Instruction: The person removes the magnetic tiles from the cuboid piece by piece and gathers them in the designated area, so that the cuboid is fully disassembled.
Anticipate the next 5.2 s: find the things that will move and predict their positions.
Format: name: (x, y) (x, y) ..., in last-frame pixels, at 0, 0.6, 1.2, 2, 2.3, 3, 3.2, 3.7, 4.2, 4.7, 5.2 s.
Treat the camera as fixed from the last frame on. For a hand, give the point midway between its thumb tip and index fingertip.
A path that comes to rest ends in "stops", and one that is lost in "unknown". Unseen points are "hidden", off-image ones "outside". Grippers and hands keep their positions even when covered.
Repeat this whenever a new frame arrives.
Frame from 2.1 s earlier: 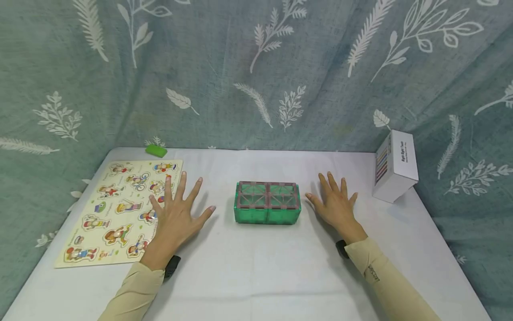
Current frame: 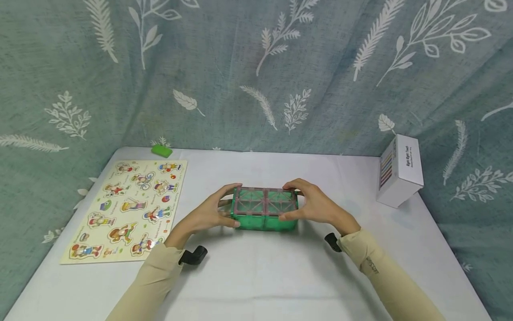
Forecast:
pink square magnetic tile: (281, 202) (280, 202) (280, 203) (281, 186) (282, 183) (282, 182) (281, 181) (276, 180) (280, 165) (272, 168) (265, 163)
pink square magnetic tile: (251, 202) (250, 201) (250, 201) (250, 202) (249, 201) (249, 203) (248, 204) (245, 208) (240, 213) (236, 219) (236, 220)
green square magnetic tile: hidden hidden hidden (296, 211) (296, 211) (296, 212) (295, 214) (292, 216) (289, 219) (287, 226) (286, 226)
green magnetic tile cuboid: (265, 211) (265, 211) (264, 212) (265, 212) (265, 212) (264, 212) (263, 214) (260, 217) (257, 222) (254, 228) (253, 228)
left hand: (232, 203) (232, 203) (230, 204) (231, 205) (233, 203) (234, 205) (232, 207) (229, 210) (224, 216) (221, 223) (220, 223)
right hand: (271, 203) (271, 203) (271, 202) (276, 182) (273, 184) (270, 187) (270, 187) (267, 184) (271, 169) (266, 170) (262, 165)

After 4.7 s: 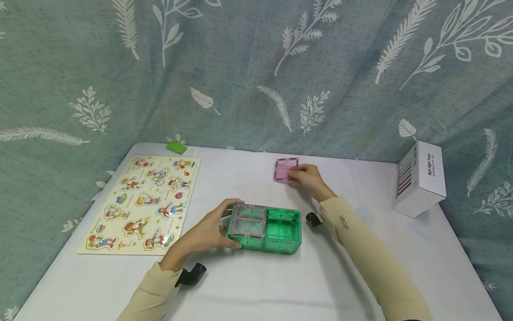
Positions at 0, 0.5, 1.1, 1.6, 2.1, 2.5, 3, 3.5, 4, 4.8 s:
pink square magnetic tile: (286, 170) (279, 164) stops
right hand: (279, 171) (275, 166) (272, 168) (272, 169) (274, 168) (277, 169) (263, 191) (254, 217) (247, 227) (246, 226)

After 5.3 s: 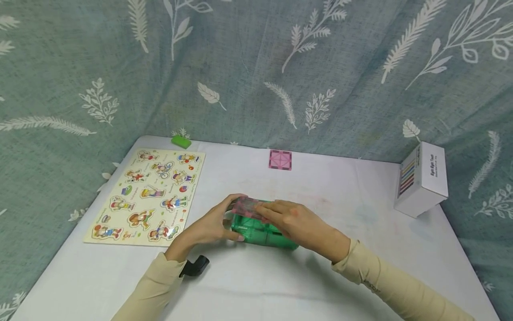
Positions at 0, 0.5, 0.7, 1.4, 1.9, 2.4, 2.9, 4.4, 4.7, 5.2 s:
pink square magnetic tile: (251, 209) (253, 201) (254, 197) (256, 192) (256, 192) (257, 191) (257, 190) (293, 171) (305, 173) (312, 168)
right hand: (251, 215) (256, 206) (257, 201) (254, 189) (246, 194) (245, 193) (246, 191) (290, 167) (302, 169) (308, 167)

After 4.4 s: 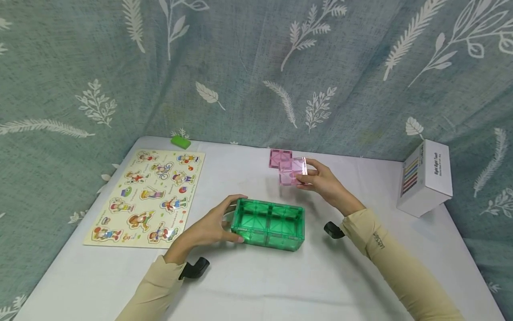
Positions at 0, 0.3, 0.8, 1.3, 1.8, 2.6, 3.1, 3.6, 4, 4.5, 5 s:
pink square magnetic tile: (293, 171) (306, 172) (313, 167) (310, 163) stops
right hand: (290, 167) (302, 169) (309, 167) (305, 165) (304, 165) (303, 168) (304, 168) (305, 167) (305, 167) (310, 168) (296, 175)

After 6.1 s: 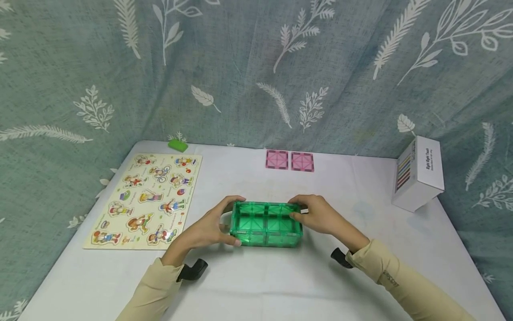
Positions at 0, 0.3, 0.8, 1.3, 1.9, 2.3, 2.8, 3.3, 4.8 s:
green square magnetic tile: (300, 223) (301, 224) (301, 223) (301, 223) (305, 226) (309, 229) (309, 231) (310, 233) (320, 211)
right hand: (279, 209) (279, 211) (279, 212) (280, 211) (288, 214) (291, 216) (291, 220) (291, 221) (311, 203)

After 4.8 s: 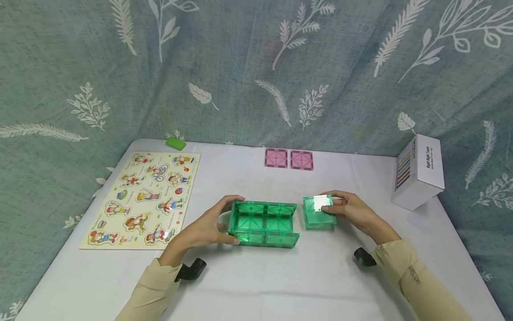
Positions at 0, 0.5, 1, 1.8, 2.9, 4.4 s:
green square magnetic tile: (320, 210) (330, 193) (333, 172) (331, 165) stops
left hand: (233, 220) (232, 220) (233, 220) (233, 216) (232, 209) unknown
right hand: (311, 202) (322, 187) (330, 169) (330, 165) (331, 167) (262, 204)

